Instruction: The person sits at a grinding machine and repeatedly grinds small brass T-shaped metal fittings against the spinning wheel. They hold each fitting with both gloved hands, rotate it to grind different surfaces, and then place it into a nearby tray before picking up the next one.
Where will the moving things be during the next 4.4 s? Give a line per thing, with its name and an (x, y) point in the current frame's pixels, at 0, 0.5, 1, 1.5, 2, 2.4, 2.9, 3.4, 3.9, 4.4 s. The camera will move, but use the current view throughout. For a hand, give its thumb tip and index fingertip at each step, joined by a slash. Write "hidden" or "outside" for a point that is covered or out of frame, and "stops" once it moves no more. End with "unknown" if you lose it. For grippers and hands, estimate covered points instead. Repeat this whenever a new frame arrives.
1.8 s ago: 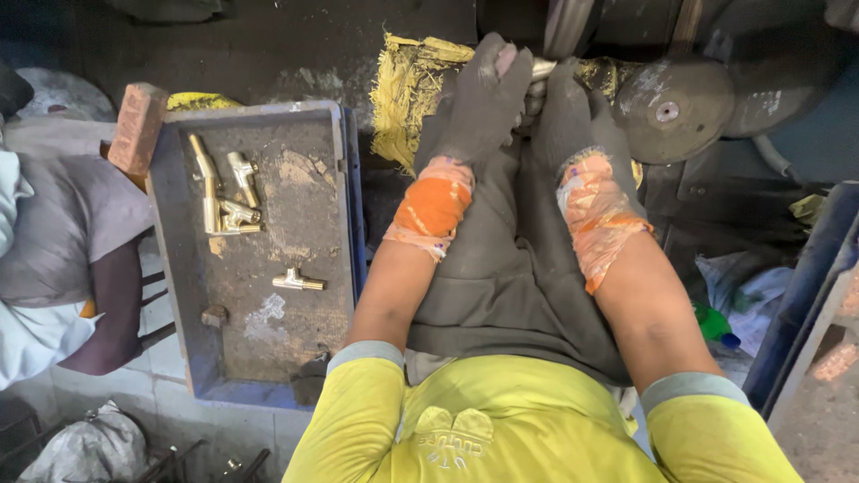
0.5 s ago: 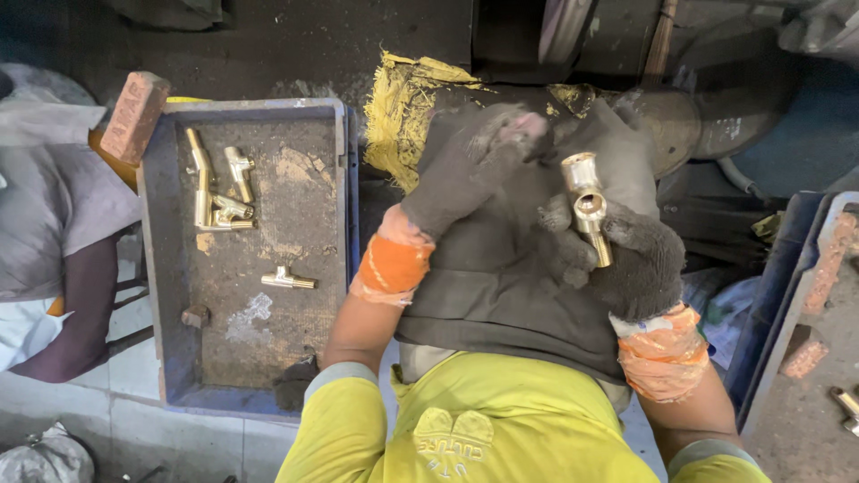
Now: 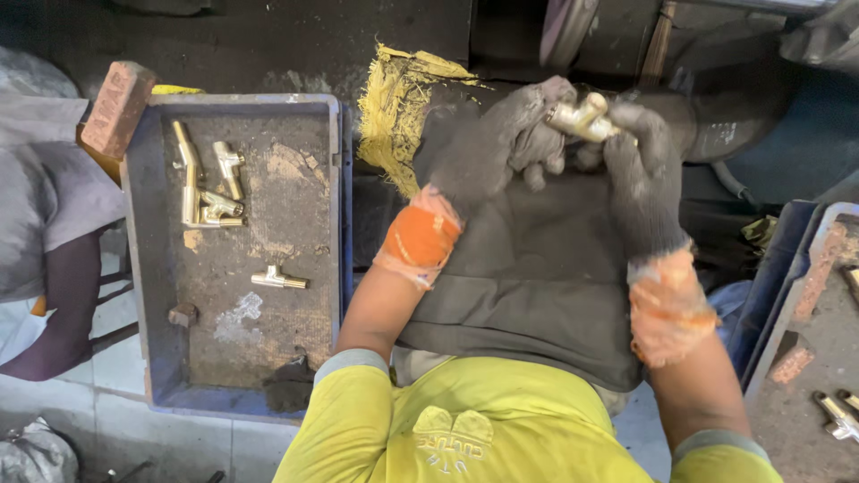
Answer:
brass T-shaped fitting: (584, 121) (569, 88) (560, 81) (558, 82) (561, 82) (578, 87) (565, 79) (578, 72) (583, 73) (568, 84)
left hand: (548, 108)/(576, 104) (533, 77)/(565, 103) (527, 72)/(573, 85) (535, 75)/(577, 87) (537, 71)/(568, 80) (531, 74)/(560, 79) (571, 102)/(573, 106) (587, 78)/(591, 67) (555, 80)/(568, 87) (537, 76)/(571, 84)
right hand: (615, 135)/(610, 116) (599, 84)/(591, 81) (592, 74)/(585, 76) (581, 67)/(583, 78) (588, 79)/(590, 90) (604, 98)/(605, 85) (594, 91)/(601, 80) (610, 88)/(610, 90) (615, 89)/(608, 76) (604, 75)/(609, 83)

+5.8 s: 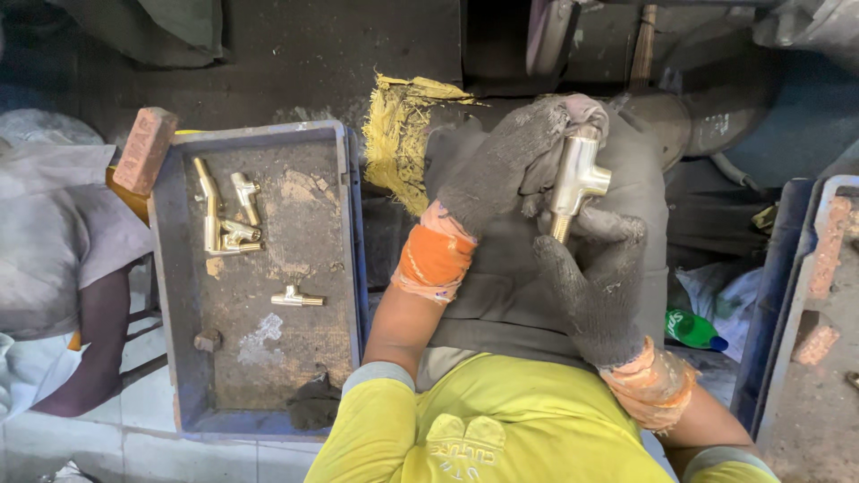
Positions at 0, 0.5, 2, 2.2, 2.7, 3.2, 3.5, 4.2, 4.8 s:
brass T-shaped fitting: (576, 180) (580, 168) (551, 90) (548, 100) (545, 86) (546, 88) (541, 87) (552, 89) (554, 84)
left hand: (554, 123)/(582, 131) (530, 105)/(570, 126) (512, 87)/(537, 91) (508, 95)/(536, 95) (523, 83)/(538, 89) (513, 80)/(537, 107) (513, 84)/(552, 93) (520, 73)/(545, 103) (516, 69)/(541, 107)
right hand: (543, 242)/(565, 215) (585, 206)/(609, 178) (582, 76)/(584, 71) (571, 113)/(586, 85) (568, 82)/(560, 77) (580, 80)/(567, 87) (567, 76)/(558, 78) (576, 98)/(574, 91) (587, 95)/(588, 85)

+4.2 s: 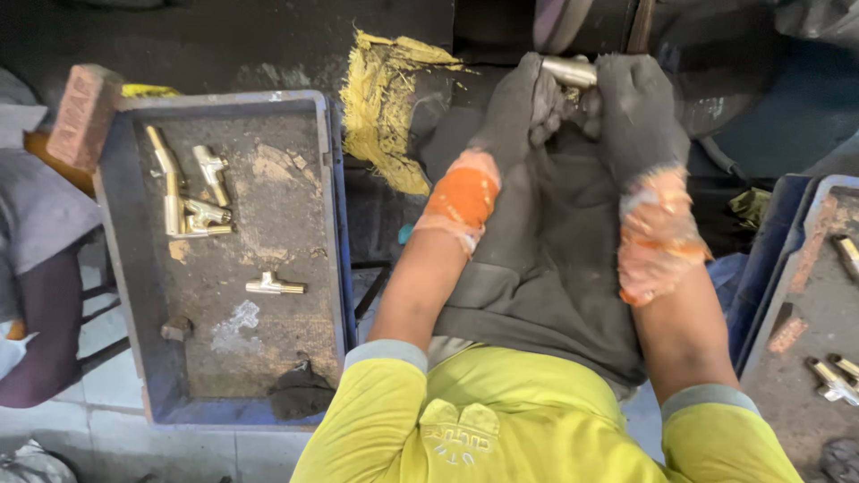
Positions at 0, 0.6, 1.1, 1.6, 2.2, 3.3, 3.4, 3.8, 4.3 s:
brass T-shaped fitting: (570, 72) (574, 66) (573, 65) (578, 68) (614, 186) (579, 73) (575, 63) (563, 66) (749, 165)
left hand: (534, 49)/(558, 85) (532, 46)/(556, 91) (528, 54)/(553, 78) (537, 46)/(554, 72) (597, 123)/(628, 111) (541, 50)/(569, 70) (540, 49)/(559, 79) (524, 53)/(546, 71) (473, 77)/(501, 76)
right hand: (601, 87)/(598, 78) (610, 82)/(614, 73) (604, 74)/(607, 64) (617, 61)/(607, 74) (576, 247)/(624, 231) (612, 70)/(612, 56) (607, 66)/(603, 57) (601, 60)/(591, 69) (795, 200)/(778, 189)

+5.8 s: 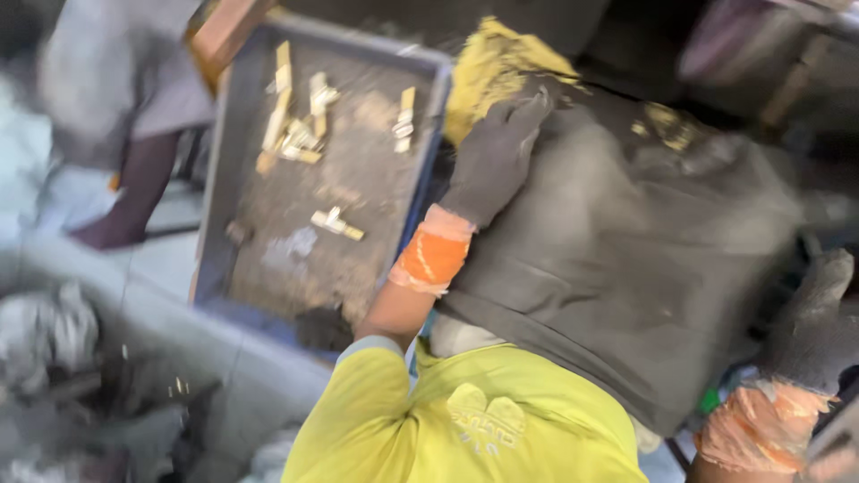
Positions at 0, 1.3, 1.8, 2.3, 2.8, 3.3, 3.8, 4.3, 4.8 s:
brass T-shaped fitting: (404, 122) (394, 148) (652, 221) (678, 165) (648, 89) (633, 93) (644, 96) (644, 93) (628, 108)
left hand: (531, 130)/(544, 104) (352, 124)/(347, 123) (603, 169)/(613, 162) (623, 119)/(644, 131) (609, 58)/(623, 68) (599, 54)/(610, 71) (636, 75)/(628, 82) (642, 66)/(620, 80) (594, 84)/(595, 80)
right hand: (821, 257)/(832, 244) (603, 201)/(609, 191) (660, 241)/(694, 208) (715, 183)/(686, 154) (680, 104)/(659, 113) (668, 105)/(646, 101) (650, 103)/(634, 93) (616, 108)/(620, 102) (658, 129)/(641, 113)

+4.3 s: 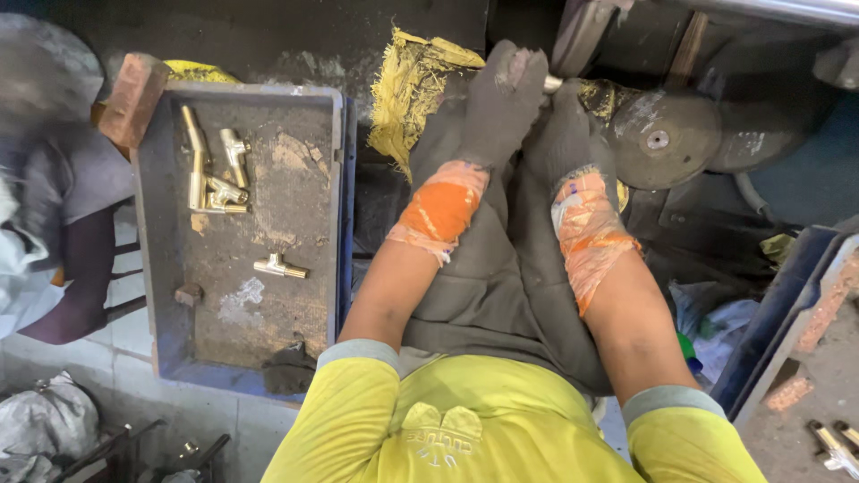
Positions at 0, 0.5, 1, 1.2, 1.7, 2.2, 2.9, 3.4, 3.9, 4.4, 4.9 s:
brass T-shaped fitting: (552, 83) (537, 103) (548, 84) (551, 83) (552, 86) (555, 96) (561, 123) (611, 198) (595, 221) (587, 223) (589, 108)
left hand: (542, 59)/(525, 74) (499, 85)/(501, 78) (510, 60)/(515, 60) (519, 65)/(524, 66) (535, 65)/(529, 83) (546, 94)/(540, 96) (546, 152)/(530, 137) (476, 241)/(464, 198) (498, 186)/(492, 148) (559, 194)/(577, 179) (552, 87)/(600, 114)
right hand: (528, 101)/(533, 92) (568, 121)/(551, 105) (579, 96)/(560, 94) (580, 91)/(550, 96) (581, 83)/(546, 110) (534, 125)/(537, 122) (572, 158)/(555, 157) (609, 230)/(599, 196) (592, 279)/(561, 241) (601, 246)/(599, 216) (624, 114)/(615, 105)

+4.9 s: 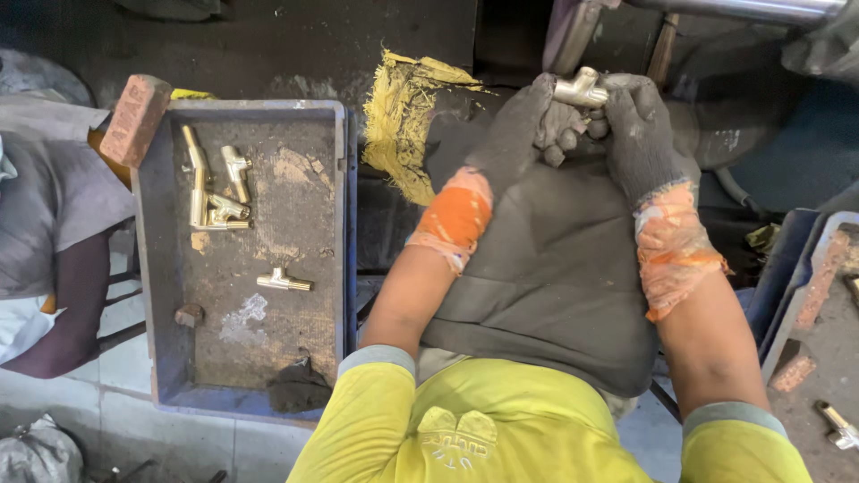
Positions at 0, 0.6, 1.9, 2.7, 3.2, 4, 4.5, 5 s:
brass T-shaped fitting: (581, 91) (573, 86) (581, 85) (572, 86) (571, 88) (566, 86) (575, 169) (585, 201)
left hand: (547, 72)/(592, 97) (539, 80)/(576, 99) (556, 71)/(596, 84) (537, 76)/(571, 100) (536, 79)/(574, 94) (541, 74)/(572, 86) (552, 110)/(582, 124) (567, 124)/(603, 142)
right hand: (615, 94)/(605, 88) (611, 79)/(599, 81) (600, 90)/(609, 81) (604, 88)/(605, 82) (601, 76)/(602, 88) (589, 103)/(591, 95) (555, 221)/(545, 189) (542, 257)/(574, 217)

